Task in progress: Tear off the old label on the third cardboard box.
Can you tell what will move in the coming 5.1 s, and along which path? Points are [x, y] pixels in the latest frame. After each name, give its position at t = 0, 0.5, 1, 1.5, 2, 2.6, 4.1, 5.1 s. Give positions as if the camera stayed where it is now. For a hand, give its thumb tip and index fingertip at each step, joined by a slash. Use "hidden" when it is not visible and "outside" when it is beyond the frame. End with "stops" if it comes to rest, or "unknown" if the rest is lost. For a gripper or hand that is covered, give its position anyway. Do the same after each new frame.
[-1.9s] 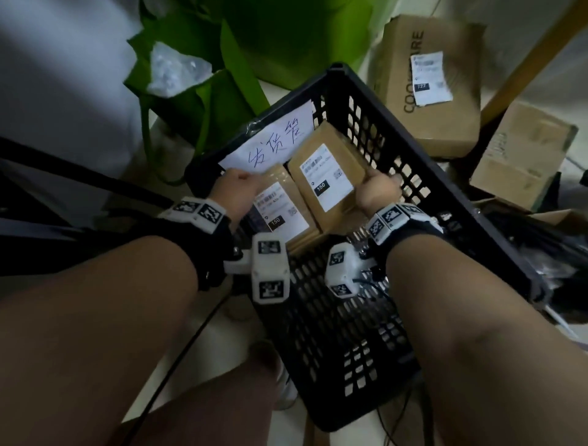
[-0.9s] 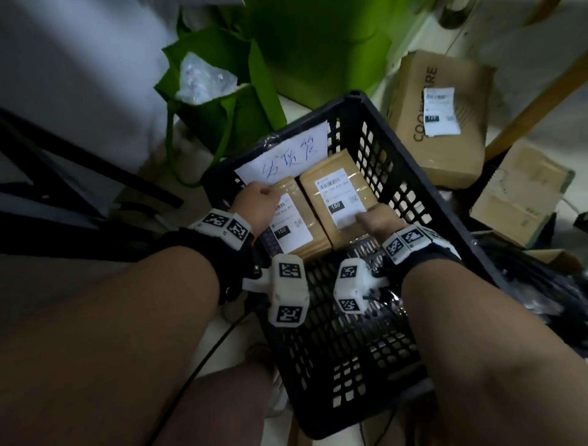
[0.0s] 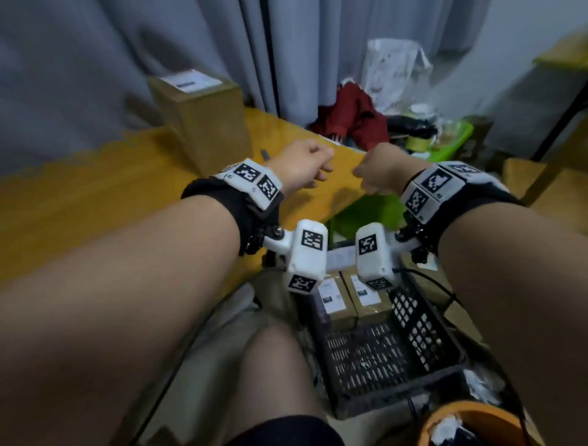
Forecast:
tall brown cardboard box: [202, 124] [202, 124] [203, 140] [123, 195] [127, 199] [105, 203] [96, 210] [107, 204]
white shipping label: [191, 81] [191, 81] [161, 83] [52, 128] outside outside outside outside
left hand: [334, 149]/[337, 159] [147, 93]/[148, 94] [118, 101]/[117, 102] [15, 144]/[22, 136] outside outside outside outside
right hand: [357, 172]/[360, 174] [201, 101]/[206, 114] [174, 92]/[179, 91] [57, 155]/[69, 144] [11, 160]/[8, 154] outside outside outside

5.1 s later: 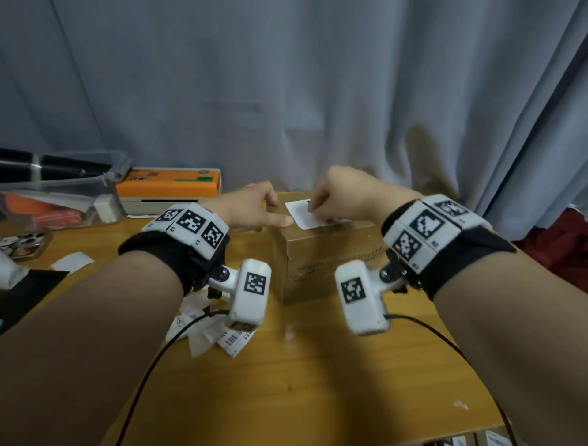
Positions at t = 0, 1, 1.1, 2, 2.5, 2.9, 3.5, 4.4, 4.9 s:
tall brown cardboard box: [326, 250] [327, 255] [327, 257] [324, 257] [325, 257] [326, 256] [326, 254] [329, 255] [337, 255]
white shipping label: [306, 213] [305, 214] [303, 214] [304, 215] [303, 211] [311, 212] [320, 212] [337, 211] [351, 213]
left hand: [296, 220]/[277, 207] [298, 223]/[278, 209] [299, 224]/[277, 209] [297, 222]/[274, 220] [297, 224]/[279, 197] [297, 221]/[279, 195] [298, 224]/[278, 196] [298, 225]/[280, 199] [300, 223]/[286, 196]
right hand: [315, 214]/[311, 215] [308, 233]/[317, 232] [304, 234]/[312, 231] [311, 213]/[317, 229] [303, 221]/[312, 224] [311, 215]/[324, 219] [322, 204]/[333, 209] [344, 213]/[352, 222] [367, 214]/[373, 221]

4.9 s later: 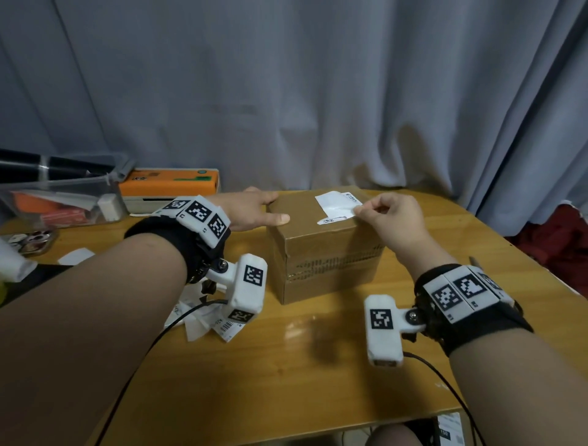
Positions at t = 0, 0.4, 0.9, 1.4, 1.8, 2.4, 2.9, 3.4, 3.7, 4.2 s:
white shipping label: [338, 206] [330, 198] [314, 200] [312, 203] [313, 207] stops
left hand: [289, 215]/[277, 192] [320, 221]/[308, 206] [309, 227]/[300, 203] [310, 228]/[306, 189] [310, 228]/[307, 196] [310, 230]/[308, 199] [311, 228]/[305, 206] [311, 228]/[302, 207] [311, 229]/[302, 207] [311, 224]/[301, 204]
right hand: [353, 207]/[359, 213] [333, 207]/[330, 206] [319, 221]/[332, 214] [318, 222]/[330, 213] [315, 222]/[326, 217] [310, 222]/[329, 218] [319, 222]/[321, 218] [324, 212]/[333, 224] [313, 220]/[331, 224] [319, 211]/[333, 218]

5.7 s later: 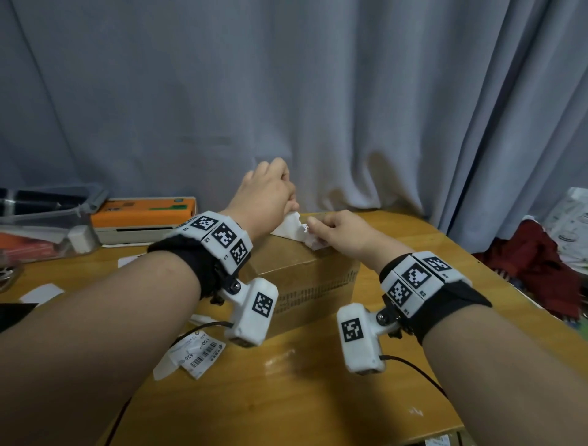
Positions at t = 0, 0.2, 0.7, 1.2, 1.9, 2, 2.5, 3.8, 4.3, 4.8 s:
tall brown cardboard box: [301, 276] [301, 277] [298, 281] [287, 278] [300, 274] [298, 271] [285, 270] [262, 272] stops
white shipping label: [297, 230] [293, 227] [296, 228] [296, 229] [309, 228] [310, 226] [301, 230] [264, 234] [265, 238] [268, 239]
left hand: [302, 199]/[293, 198] [306, 199]/[298, 197] [285, 249]/[263, 241] [277, 249]/[263, 226] [293, 249]/[274, 238] [306, 255]/[284, 242] [277, 255]/[267, 226] [264, 245]/[268, 231] [262, 250]/[271, 231] [266, 236]/[269, 231]
right hand: [304, 219]/[310, 237] [288, 233]/[301, 227] [306, 221]/[301, 215] [293, 210]/[283, 207] [328, 228]/[309, 215] [328, 221]/[306, 213] [325, 214]/[308, 213] [282, 219]/[270, 214] [285, 227]/[276, 227] [279, 227]/[271, 227]

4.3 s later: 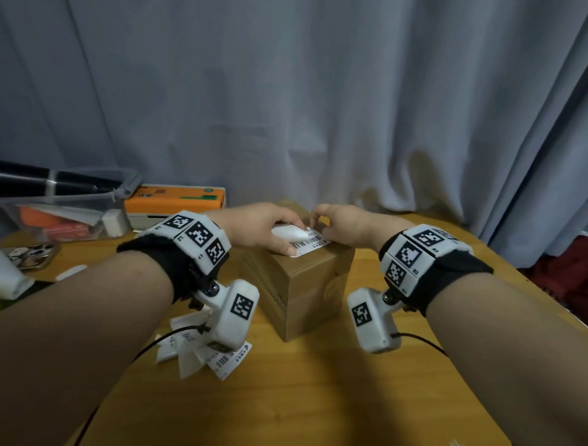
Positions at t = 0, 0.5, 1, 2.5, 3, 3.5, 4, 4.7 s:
tall brown cardboard box: [299, 274] [297, 273] [296, 274] [308, 279] stops
left hand: [298, 252]/[307, 232] [304, 238]/[305, 232] [298, 245]/[304, 228] [299, 253]/[307, 235] stops
right hand: [322, 228]/[311, 227] [315, 227]/[306, 227] [313, 223]/[307, 221] [322, 228]/[321, 235] [325, 221]/[329, 232] [325, 231]/[318, 231] [332, 232]/[323, 221] [326, 230]/[318, 234]

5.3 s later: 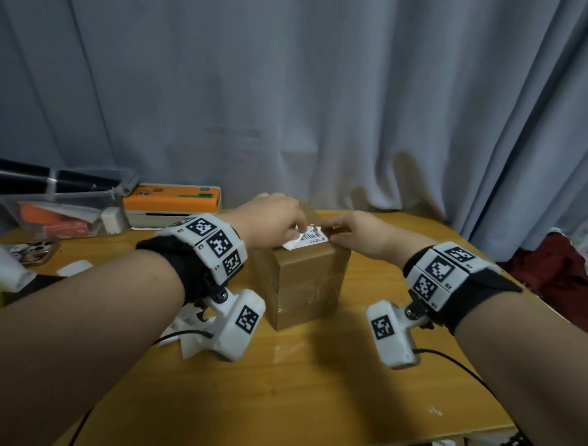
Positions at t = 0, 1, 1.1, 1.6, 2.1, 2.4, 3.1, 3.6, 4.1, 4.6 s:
tall brown cardboard box: [303, 269] [314, 284] [314, 284] [312, 279] [313, 278] [313, 279] [303, 279] [304, 279] [299, 281] [299, 282]
white shipping label: [306, 238] [320, 255] [318, 256] [325, 247] [312, 254] [309, 255] [321, 242] [319, 244] [297, 239] [289, 234]
left hand: [301, 230]/[310, 224] [326, 247]/[317, 247] [325, 244]/[317, 246] [330, 256]/[318, 256] [325, 258]/[314, 255] [326, 255]/[317, 256] [327, 252]/[315, 250] [315, 236]/[305, 248] [291, 222]/[289, 228] [286, 256]/[281, 234]
right hand: [331, 237]/[319, 223] [338, 253]/[333, 248] [337, 253]/[332, 250] [336, 253]/[330, 247] [331, 247]/[333, 245] [335, 241]/[347, 245] [330, 243]/[334, 245] [326, 251]/[337, 247] [316, 244]/[299, 228] [298, 237]/[299, 235]

